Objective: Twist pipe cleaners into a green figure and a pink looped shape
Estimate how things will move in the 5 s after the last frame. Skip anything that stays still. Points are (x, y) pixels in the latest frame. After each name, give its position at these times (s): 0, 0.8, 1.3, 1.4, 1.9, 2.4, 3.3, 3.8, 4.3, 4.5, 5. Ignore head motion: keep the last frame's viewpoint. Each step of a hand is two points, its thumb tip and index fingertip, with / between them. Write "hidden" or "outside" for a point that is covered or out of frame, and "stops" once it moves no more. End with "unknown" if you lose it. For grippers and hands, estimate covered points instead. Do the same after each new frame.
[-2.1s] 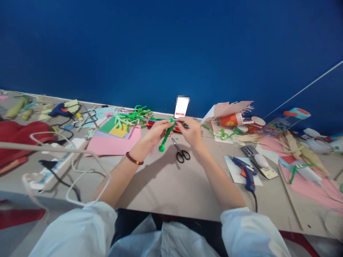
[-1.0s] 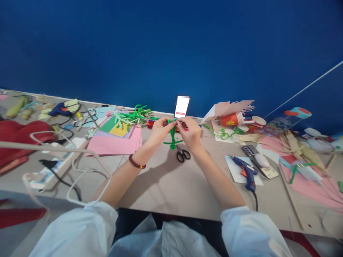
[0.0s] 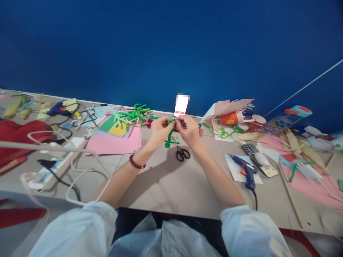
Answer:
green pipe cleaner figure: (170, 134) (169, 132) (169, 133) (169, 132) (169, 124) (168, 126) (174, 134) stops
left hand: (176, 122)/(174, 124) (175, 120)/(173, 120) (178, 121)/(175, 121) (177, 120)/(175, 119) (171, 124)/(171, 108) (171, 123)/(171, 109) (178, 123)/(175, 120) stops

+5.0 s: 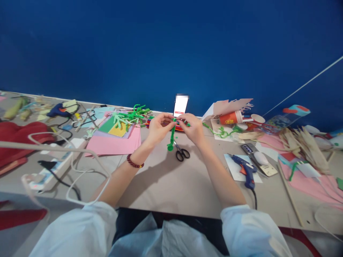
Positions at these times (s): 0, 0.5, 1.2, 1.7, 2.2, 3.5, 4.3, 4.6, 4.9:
green pipe cleaner figure: (173, 135) (173, 133) (173, 132) (173, 132) (175, 134) (171, 119) (175, 127) (175, 127) (177, 124)
left hand: (177, 123)/(174, 118) (175, 119)/(173, 116) (178, 120)/(179, 122) (179, 121)/(176, 121) (176, 119)/(176, 120) (172, 117)/(172, 121) (179, 125)/(177, 127) (175, 120)/(173, 123) (176, 123)/(174, 121)
right hand: (179, 120)/(176, 120) (181, 119)/(178, 119) (182, 117)/(179, 116) (183, 115)/(180, 112) (177, 118)/(178, 113) (177, 130)/(171, 123) (177, 121)/(176, 122) stops

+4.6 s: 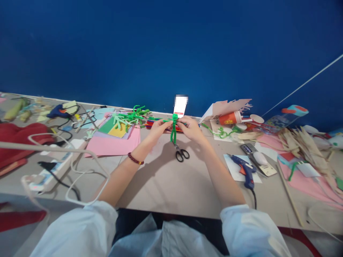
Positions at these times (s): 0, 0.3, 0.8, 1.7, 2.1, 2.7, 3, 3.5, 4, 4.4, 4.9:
green pipe cleaner figure: (174, 128) (177, 125) (175, 126) (174, 127) (173, 127) (173, 125) (176, 125) (180, 126) (179, 124) stops
left hand: (174, 121)/(173, 123) (176, 124)/(174, 121) (175, 122)/(173, 124) (173, 122)/(172, 120) (171, 122)/(173, 122) (172, 119)/(173, 118) (176, 123)/(176, 126) (176, 122)/(180, 128) (182, 135)/(183, 133) (180, 133)/(182, 132) (180, 132)/(180, 129)
right hand: (177, 122)/(174, 124) (178, 122)/(174, 122) (177, 122)/(176, 126) (174, 121)/(176, 120) (174, 121)/(174, 121) (175, 119)/(175, 120) (179, 116)/(176, 120) (180, 115)/(180, 119) (178, 120)/(179, 118) (182, 115)/(179, 119) (178, 123)/(177, 120)

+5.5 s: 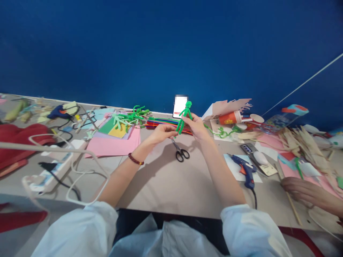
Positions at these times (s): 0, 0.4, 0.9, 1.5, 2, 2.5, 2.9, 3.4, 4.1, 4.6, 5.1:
green pipe cleaner figure: (184, 116) (184, 114) (187, 114) (189, 116) (188, 118) (192, 117) (188, 118) (185, 121) (187, 121) (181, 124) (169, 118)
left hand: (179, 134)/(179, 133) (176, 129)/(176, 129) (177, 126)/(176, 128) (175, 127)/(175, 128) (174, 127)/(176, 128) (177, 127)/(178, 125) (181, 132)/(180, 132) (177, 134)/(177, 136) (180, 134)/(180, 136) (176, 131)/(176, 134) (173, 137)/(174, 139)
right hand: (181, 118)/(182, 116) (174, 125)/(175, 124) (176, 122)/(176, 122) (175, 124)/(176, 124) (175, 124)/(175, 124) (176, 122)/(177, 122) (173, 126)/(175, 128) (173, 129)/(175, 131) (175, 128)/(176, 131) (173, 127)/(172, 130) (171, 120)/(172, 120)

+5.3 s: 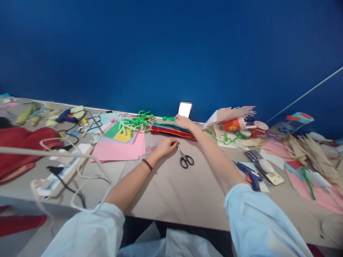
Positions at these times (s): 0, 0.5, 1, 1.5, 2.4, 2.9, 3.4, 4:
green pipe cleaner figure: (170, 119) (161, 121) (164, 121) stops
black-handled scissors: (184, 158) (184, 158) (184, 158) (190, 160) (209, 151) (220, 146) stops
left hand: (177, 143)/(178, 145) (176, 143)/(178, 145) (178, 145)/(179, 145) (170, 136)/(173, 132) (170, 137)/(172, 134) stops
right hand: (176, 120)/(174, 120) (167, 122)/(164, 120) (180, 133)/(182, 135) (188, 156)/(188, 155) (205, 138)/(203, 138) (186, 135)/(182, 135) (182, 136)/(180, 135) (184, 138)/(181, 139)

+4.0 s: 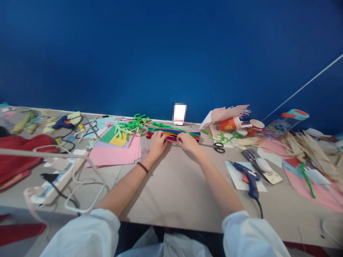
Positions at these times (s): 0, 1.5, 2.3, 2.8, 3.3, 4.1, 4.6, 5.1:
bundle of multicolored pipe cleaners: (173, 136) (171, 139) (172, 142) (171, 141) (171, 143) (171, 142) (169, 143) hidden
left hand: (166, 140)/(167, 137) (168, 133)/(167, 130) (170, 133)/(168, 131) (170, 136)/(167, 130) (173, 137)/(169, 132) (170, 134)/(165, 128) (170, 134)/(162, 128) unknown
right hand: (179, 140)/(177, 141) (178, 135)/(176, 139) (175, 146)/(175, 148) (173, 138)/(171, 136) (175, 139)/(173, 135) (171, 139)/(173, 133) (175, 138)/(174, 136) (185, 123)/(187, 123)

